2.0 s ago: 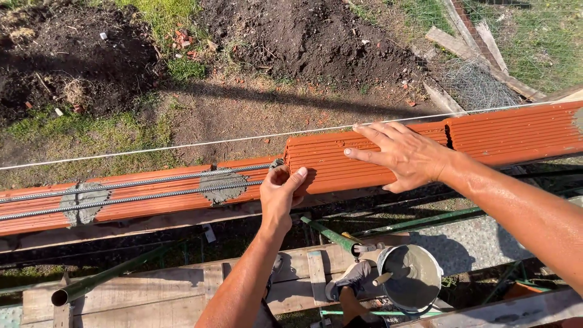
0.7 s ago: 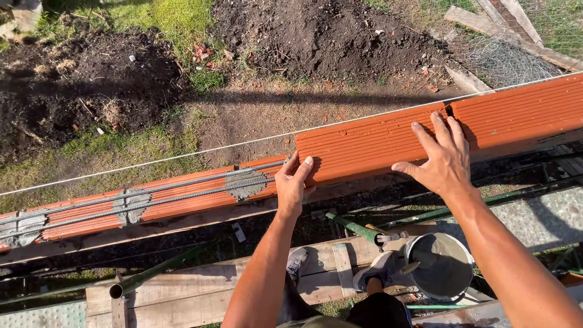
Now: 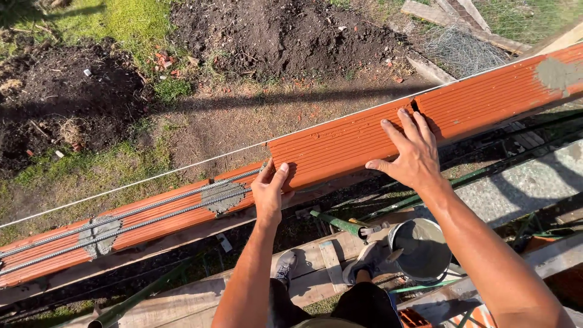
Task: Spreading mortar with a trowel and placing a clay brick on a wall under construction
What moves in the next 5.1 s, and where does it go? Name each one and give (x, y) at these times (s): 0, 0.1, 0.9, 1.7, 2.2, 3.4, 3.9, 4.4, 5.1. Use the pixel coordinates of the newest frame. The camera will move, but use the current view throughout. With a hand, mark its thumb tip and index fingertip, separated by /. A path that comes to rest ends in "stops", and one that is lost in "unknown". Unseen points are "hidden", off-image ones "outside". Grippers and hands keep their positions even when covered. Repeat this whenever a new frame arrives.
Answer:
orange ribbed clay brick: (344, 144) (344, 145) (345, 142) (341, 137) (343, 136) hidden hidden (305, 122) (342, 139)
trowel with wooden handle: (404, 250) (404, 250) (404, 250) (404, 250) (404, 250) (404, 250) (415, 245) (445, 276) (435, 257)
left hand: (287, 163)/(272, 160) (286, 162)/(273, 158) (288, 158)/(274, 154) (301, 144)/(273, 145) (291, 153)/(270, 149) unknown
right hand: (366, 163)/(384, 124) (361, 167)/(383, 124) (356, 166)/(376, 121) (332, 152)/(369, 120) (339, 145)/(371, 119) (384, 265)/(385, 271) (409, 251)/(407, 256) (443, 291)/(445, 292) (420, 203)/(418, 200)

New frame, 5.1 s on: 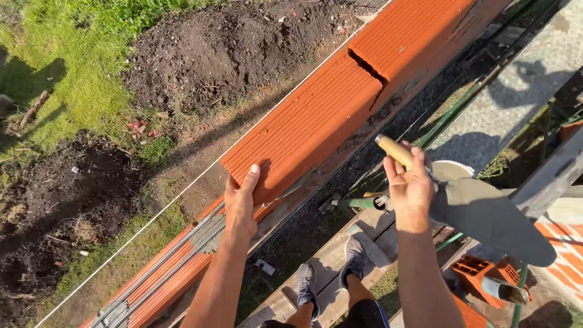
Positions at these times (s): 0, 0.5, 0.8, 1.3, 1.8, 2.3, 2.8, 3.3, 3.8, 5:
orange ribbed clay brick: (303, 126) (304, 124) (297, 124) (289, 132) (291, 127) (291, 124) (286, 129) (299, 130) (305, 130) (308, 114)
trowel with wooden handle: (465, 202) (437, 184) (512, 86) (434, 19) (451, 75) (429, 238) (410, 223) (335, 211) (289, 216) (556, 216)
left hand: (260, 159)/(235, 168) (265, 153)/(234, 158) (256, 164)/(231, 165) (254, 168)/(232, 168) (257, 168)/(230, 168) (249, 154)/(225, 162) (242, 157)/(239, 165) (257, 153)/(229, 155) (263, 156)/(233, 159) (260, 160)/(230, 164)
right hand: (421, 152)/(417, 150) (391, 139)/(393, 139) (432, 76)/(439, 69) (364, 50)/(366, 49) (377, 90)/(381, 94) (409, 238)/(394, 248) (388, 230)/(377, 245) (322, 220)/(313, 229) (291, 212)/(281, 219) (502, 224)/(498, 242)

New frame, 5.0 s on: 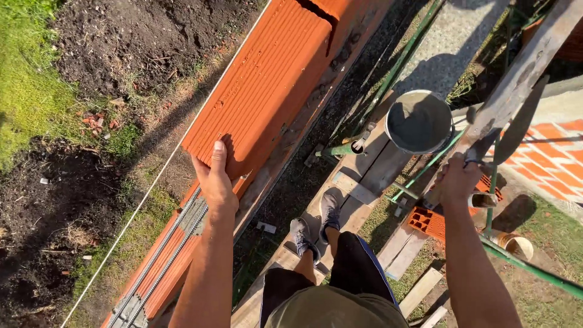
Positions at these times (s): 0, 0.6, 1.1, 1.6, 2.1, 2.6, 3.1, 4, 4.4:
orange ribbed clay brick: (260, 87) (266, 92) (268, 86) (268, 84) (272, 81) (273, 80) (275, 81) (282, 96) (283, 97)
trowel with wooden handle: (506, 137) (391, 131) (413, 140) (476, 157) (450, 162) (404, 150) (415, 133) outside outside
right hand: (462, 153)/(459, 170) (405, 112)/(402, 117) (420, 129)/(410, 137) (436, 141)/(420, 146) (431, 137)/(414, 139) (368, 112)/(364, 112) (363, 107)/(365, 108) outside outside

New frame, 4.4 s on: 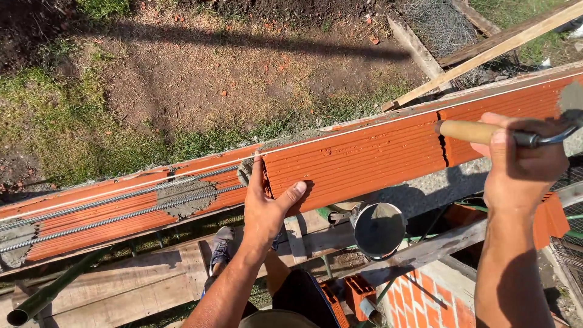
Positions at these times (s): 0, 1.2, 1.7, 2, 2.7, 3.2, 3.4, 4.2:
trowel with wooden handle: (537, 138) hidden hidden hidden (420, 84) (419, 86) (422, 93) (318, 109)
left hand: (303, 185)/(257, 154) (267, 203)/(239, 168) (227, 208)/(209, 161) (217, 202)/(208, 159) (235, 197)/(211, 160) (233, 194)/(210, 161) (233, 193)/(212, 162) (231, 198)/(212, 161)

